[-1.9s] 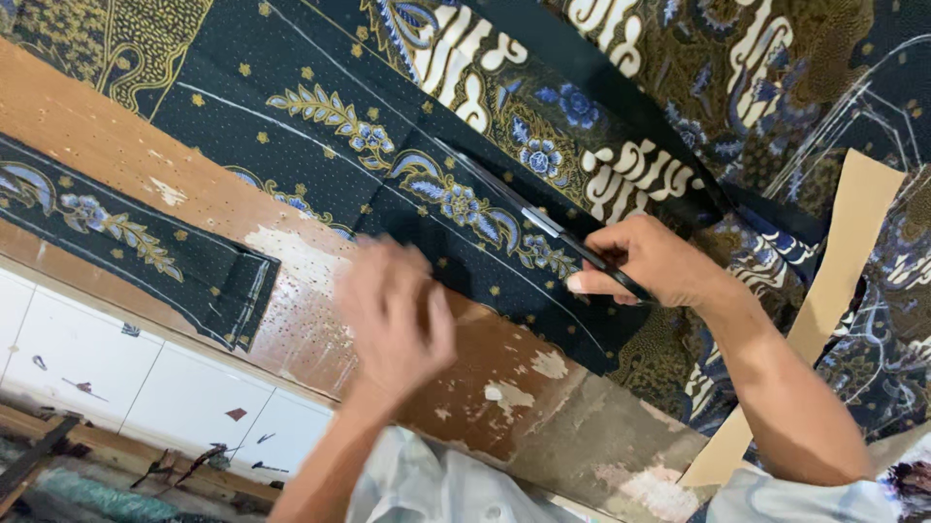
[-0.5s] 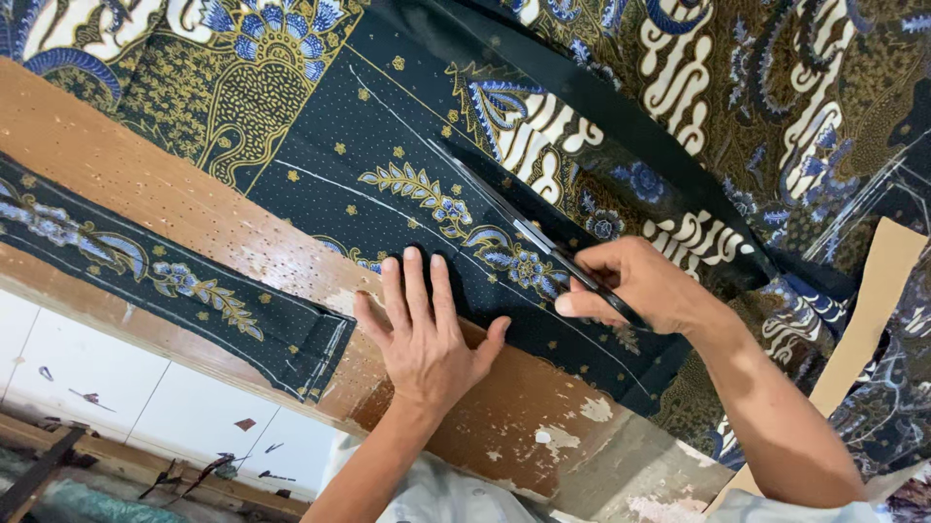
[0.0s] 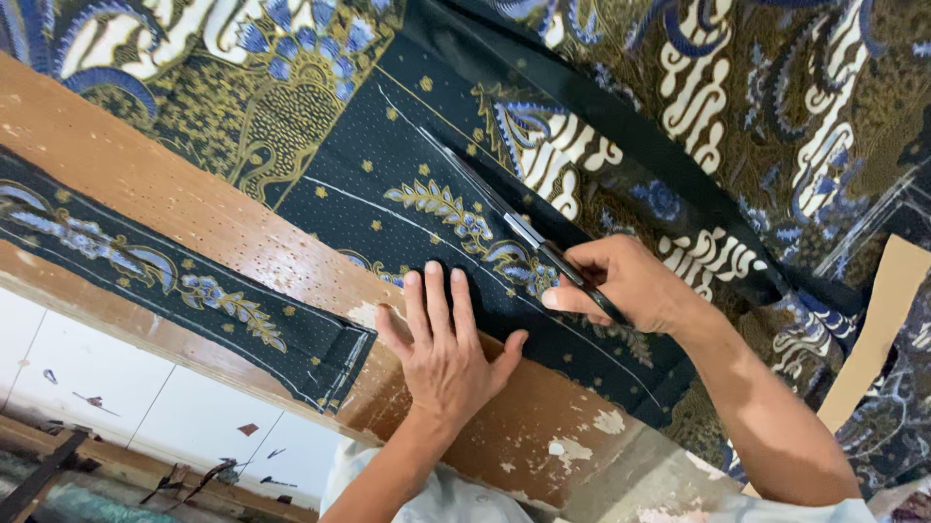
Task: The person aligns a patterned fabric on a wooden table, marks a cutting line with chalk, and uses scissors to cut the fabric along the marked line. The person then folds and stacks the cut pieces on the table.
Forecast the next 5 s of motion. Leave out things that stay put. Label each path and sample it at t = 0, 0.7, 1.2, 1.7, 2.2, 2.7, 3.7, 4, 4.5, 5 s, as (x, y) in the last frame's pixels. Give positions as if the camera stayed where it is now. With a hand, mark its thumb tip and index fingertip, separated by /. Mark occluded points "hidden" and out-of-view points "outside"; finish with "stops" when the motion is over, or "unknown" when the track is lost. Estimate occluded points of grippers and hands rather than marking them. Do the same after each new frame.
black-handled tailor's scissors: (524, 230) (496, 206) (483, 187) (473, 179) (350, 384) (243, 326) (268, 288) (285, 269) (298, 247) (328, 354)
dark floral fabric strip with chalk outline: (505, 259) (502, 255) (507, 253) (489, 265) (521, 335) stops
left hand: (519, 333)/(452, 274) (523, 334)/(455, 273) (524, 331)/(458, 272) (523, 324)/(464, 263) (258, 226)/(270, 204) (263, 248)/(269, 240) (253, 253)/(259, 251) (252, 256)/(258, 248) (246, 260)/(262, 242) (330, 276)/(351, 240)
right hand: (549, 300)/(576, 304) (520, 278)/(542, 285) (505, 260)/(526, 269) (490, 243)/(514, 254) (329, 459)/(336, 472) (166, 374)/(172, 393) (186, 330)/(186, 353) (204, 311)/(204, 336) (231, 289)/(225, 311) (259, 403)/(261, 410)

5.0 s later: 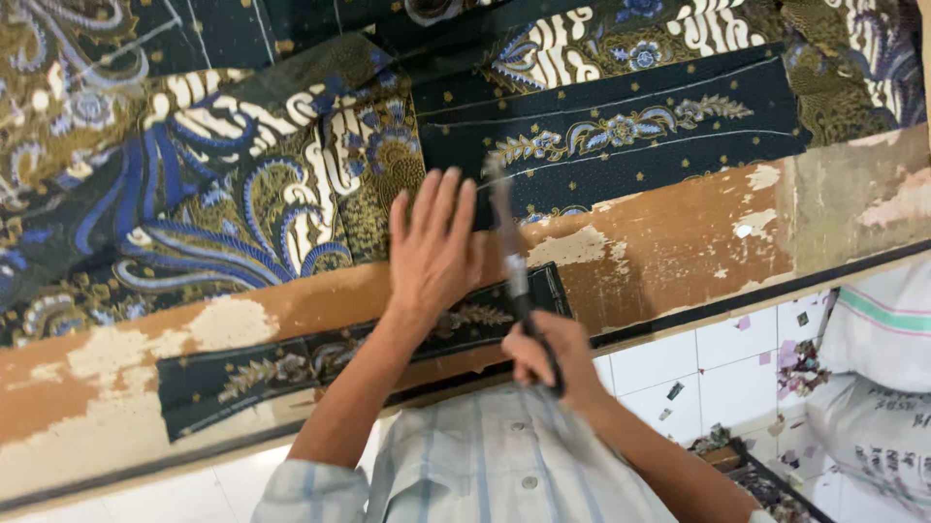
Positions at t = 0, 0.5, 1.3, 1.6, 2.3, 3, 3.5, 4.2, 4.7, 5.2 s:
black-handled tailor's scissors: (516, 276) (563, 139) (489, 100) (489, 104) (626, 117) (786, 74) (760, 130) (728, 197) (762, 277) (755, 268)
dark floral fabric strip with chalk outline: (620, 129) (615, 116) (609, 114) (612, 118) (607, 128) (595, 151) (621, 149) (552, 195) (587, 216) (605, 228)
left hand: (472, 232)/(464, 196) (515, 199)/(475, 156) (511, 197)/(472, 153) (513, 196)/(477, 152) (417, 181)/(388, 159) (522, 192)/(514, 158) (557, 244)/(541, 249) (617, 222)/(571, 189) (664, 251)/(603, 214) (674, 250)/(613, 210)
right hand: (508, 333)/(513, 343) (605, 178)/(643, 164) (540, 125)/(562, 114) (539, 133)/(568, 119) (655, 171)/(683, 113) (753, 145)/(783, 134) unknown

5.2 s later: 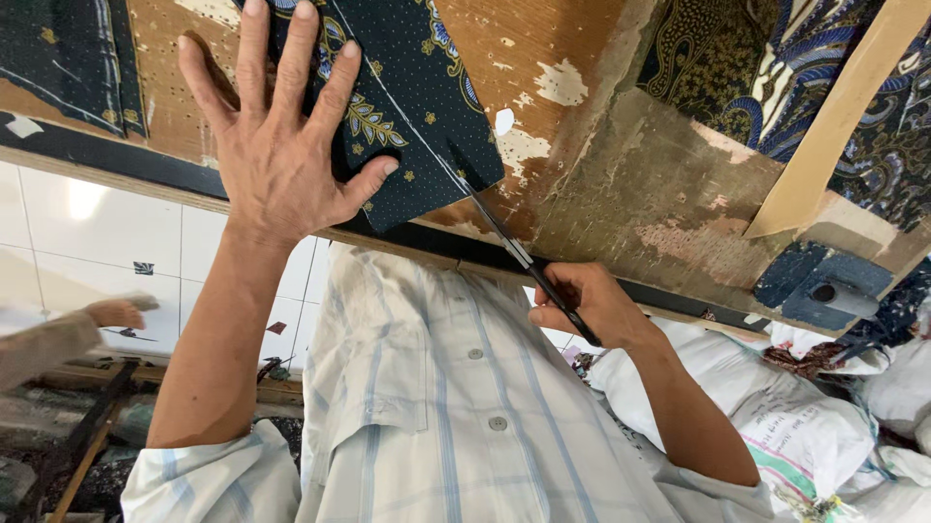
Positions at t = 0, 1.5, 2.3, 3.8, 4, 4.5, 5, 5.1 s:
black-handled tailor's scissors: (519, 254) (496, 230) (462, 193) (427, 147) (424, 141) (411, 108) (389, 70) (393, 78)
dark floral fabric strip with chalk outline: (349, 80) (352, 63) (319, 1) outside outside outside outside outside
left hand: (399, 157)/(356, 47) (393, 161)/(333, 38) (398, 162)/(332, 46) (338, 70)/outside (338, 77)/outside (302, 11)/outside (311, 25)/outside (316, 32)/outside
right hand: (532, 318)/(547, 309) (499, 299)/(519, 297) (458, 268)/(484, 272) (422, 228)/(448, 235) (418, 221)/(443, 229) (401, 197)/(431, 208) (384, 165)/(414, 183) (386, 169)/(415, 185)

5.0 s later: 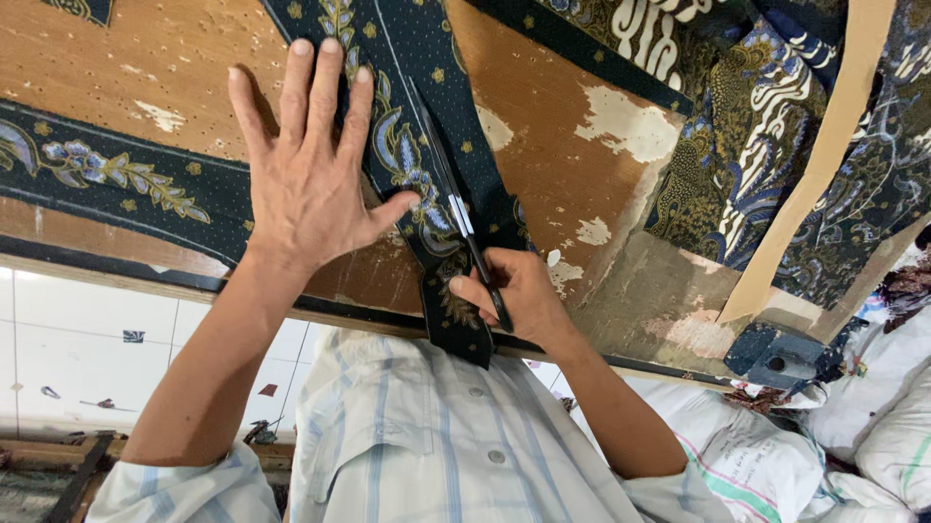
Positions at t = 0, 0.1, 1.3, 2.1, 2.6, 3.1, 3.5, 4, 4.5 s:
black-handled tailor's scissors: (461, 216) (464, 222) (452, 214) (430, 180) (414, 150) (401, 123) (390, 93) (529, 101) (712, 141)
dark floral fabric strip with chalk outline: (396, 148) (398, 154) (400, 190) (402, 193) (400, 185) (399, 186) (400, 189) (395, 201) (384, 196)
narrow dark fabric scrap: hidden hidden (474, 174) (474, 174) (474, 174) (474, 174) (474, 174) (474, 174) (275, 398)
left hand: (418, 198)/(361, 76) (421, 202)/(364, 82) (396, 145)/(338, 12) (401, 156)/(342, 24) (403, 165)/(340, 36) (404, 169)/(343, 42) (397, 172)/(340, 46) (431, 167)/(386, 64) (241, 377)/(221, 351)
right hand: (458, 287)/(478, 298) (460, 290)/(478, 299) (450, 287)/(471, 296) (428, 258)/(447, 270) (417, 239)/(440, 251) (410, 215)/(431, 229) (410, 191)/(429, 204) (500, 175)/(520, 182) (638, 176)/(676, 177)

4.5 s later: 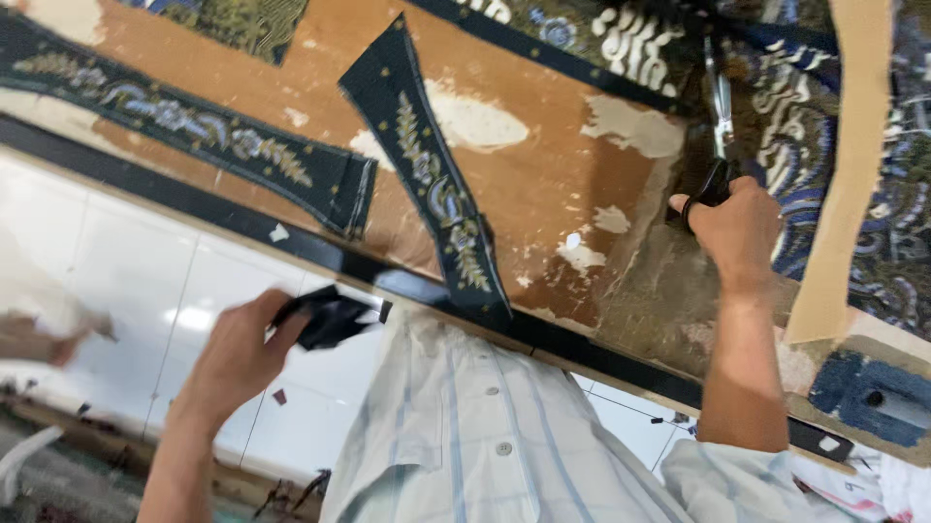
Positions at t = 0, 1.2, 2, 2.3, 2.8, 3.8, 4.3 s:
black-handled tailor's scissors: (720, 134) (646, 218) stops
dark floral fabric strip with double chalk lines at one end: (172, 116) (172, 116) (199, 145) (218, 153) (137, 140) (216, 170) (285, 185)
dark floral fabric strip with chalk outline: (436, 196) (457, 139) (435, 162) (443, 171) (448, 176) (439, 172) (439, 172)
left hand: (309, 323)/(300, 301) (280, 152)/(300, 146) (37, 57)/outside (30, 67)/outside (274, 157)/(273, 114) (45, 112)/(38, 92) (104, 122)/(104, 111)

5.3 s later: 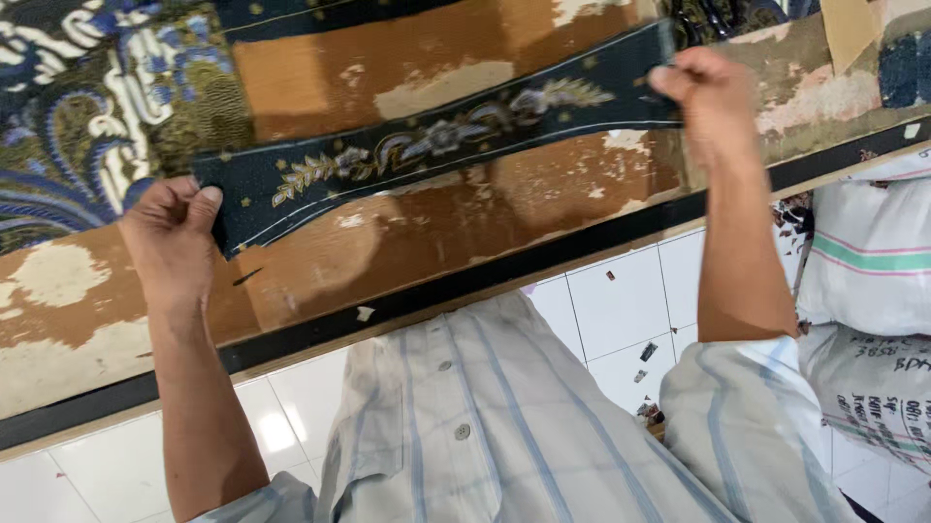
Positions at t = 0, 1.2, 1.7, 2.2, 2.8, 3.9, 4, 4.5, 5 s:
dark floral fabric strip with double chalk lines at one end: (441, 138) (468, 88) (297, 129) (137, 293) outside outside outside outside hidden
dark floral fabric strip with chalk outline: (441, 138) (458, 93) (291, 131) (151, 281) outside outside outside outside hidden
left hand: (210, 194)/(204, 192) (352, 132)/(316, 91) (240, 155)/(256, 103) (22, 313)/outside outside outside outside outside outside
right hand: (646, 67)/(655, 58) (569, 109)/(550, 64) (354, 194)/(322, 138) (299, 250)/(261, 234) (117, 413)/(103, 410) outside outside outside (105, 497)/(117, 472)

